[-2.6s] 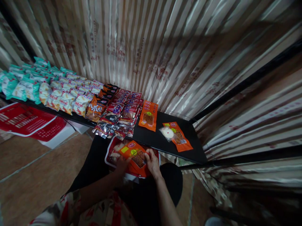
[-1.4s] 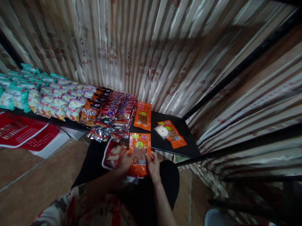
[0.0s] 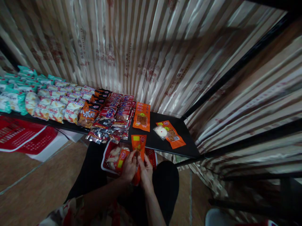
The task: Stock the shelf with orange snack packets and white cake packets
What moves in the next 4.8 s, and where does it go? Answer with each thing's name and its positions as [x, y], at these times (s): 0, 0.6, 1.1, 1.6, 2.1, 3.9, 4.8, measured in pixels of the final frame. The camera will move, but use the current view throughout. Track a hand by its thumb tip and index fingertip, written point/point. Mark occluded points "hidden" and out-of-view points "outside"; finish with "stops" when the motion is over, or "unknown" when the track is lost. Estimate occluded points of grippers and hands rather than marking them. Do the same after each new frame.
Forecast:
orange snack packet: [138, 156] [135, 150] [135, 149] [132, 153] [133, 156] [143, 141] [143, 131]
left hand: [134, 157]/[137, 151] [131, 157]/[135, 153] [133, 157]/[136, 154] [128, 154]/[132, 155] unknown
right hand: [139, 157]/[140, 152] [134, 156]/[136, 150] [135, 155]/[134, 150] [139, 154]/[136, 152] [137, 155]/[135, 158] [150, 140]/[151, 137] [150, 131]/[151, 129]

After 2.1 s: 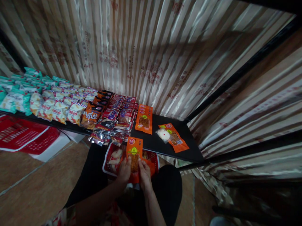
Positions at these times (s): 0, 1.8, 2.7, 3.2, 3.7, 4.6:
orange snack packet: [134, 159] [145, 144] [146, 134] [146, 129] [146, 126] [147, 124]
right hand: [139, 159]/[137, 162] [153, 144]/[154, 140] [153, 134]/[153, 132] [152, 130]/[152, 128] [152, 126]/[151, 125] [152, 125]/[152, 123]

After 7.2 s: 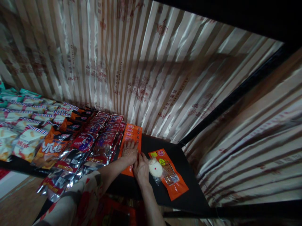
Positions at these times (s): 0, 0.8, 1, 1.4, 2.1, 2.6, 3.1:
orange snack packet: [120, 215] [120, 215] [120, 215] [120, 215] [114, 207] [113, 204] [116, 210]
left hand: [137, 150]/[138, 143] [133, 164]/[135, 163] [131, 171]/[133, 170] [123, 196]/[126, 196] outside/[99, 218] outside/[94, 210] [89, 220]/[93, 216]
right hand: [137, 159]/[139, 152] [133, 174]/[133, 163] [131, 183]/[130, 170] [128, 206]/[123, 197] [114, 224]/[117, 203] [119, 217]/[118, 209] [121, 212]/[122, 208]

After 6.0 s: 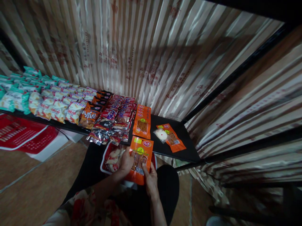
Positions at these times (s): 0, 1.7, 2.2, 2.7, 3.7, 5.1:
orange snack packet: [139, 161] [133, 160] [133, 168] [133, 170] [137, 160] [143, 141]
left hand: [132, 152]/[132, 148] [131, 157]/[133, 157] [131, 158]/[133, 159] [133, 161]/[134, 162] [132, 155]/[132, 155] [138, 141]/[135, 134]
right hand: [144, 164]/[144, 158] [130, 171]/[131, 160] [144, 164]/[141, 162] [141, 165]/[142, 164] [144, 162]/[143, 160] [152, 141]/[153, 137]

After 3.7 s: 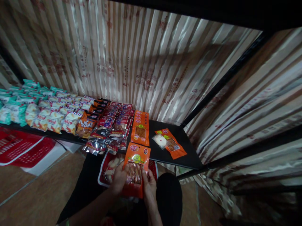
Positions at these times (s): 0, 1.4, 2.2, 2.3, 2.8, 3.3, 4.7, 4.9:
orange snack packet: [135, 170] [141, 148] [142, 140] [142, 140] stops
left hand: [130, 164]/[130, 164] [136, 148]/[133, 141] [138, 139]/[137, 136] [138, 139]/[137, 136] [138, 136]/[138, 134] [138, 137]/[137, 134] [148, 133]/[148, 127] [148, 133]/[147, 127]
right hand: [143, 171]/[142, 169] [151, 148]/[151, 144] [150, 141]/[150, 137] [150, 140]/[150, 137] [150, 137]/[150, 134] [150, 136]/[150, 134] [149, 139]/[149, 136] [148, 140]/[148, 137]

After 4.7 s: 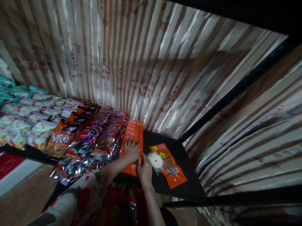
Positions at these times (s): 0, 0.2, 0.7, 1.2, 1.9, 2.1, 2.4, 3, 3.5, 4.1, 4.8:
orange snack packet: [123, 208] [123, 208] [123, 208] [123, 208] [123, 208] [123, 208] [123, 208] [123, 208] [123, 208] [116, 208] [114, 208]
left hand: [140, 149]/[140, 142] [139, 149]/[140, 142] [139, 150]/[140, 142] [139, 150]/[140, 142] [139, 150]/[140, 142] [139, 149]/[140, 142] [139, 149]/[140, 141] [137, 163]/[139, 158] [118, 211]/[125, 199] [100, 221]/[106, 204] [98, 206]/[101, 201]
right hand: [140, 158]/[141, 153] [139, 160]/[140, 155] [138, 161]/[139, 155] [138, 161]/[139, 155] [138, 161]/[139, 155] [138, 161]/[139, 155] [139, 161]/[140, 155] [142, 169]/[139, 161] [128, 199]/[123, 199] [122, 207]/[125, 195] [121, 201]/[120, 205]

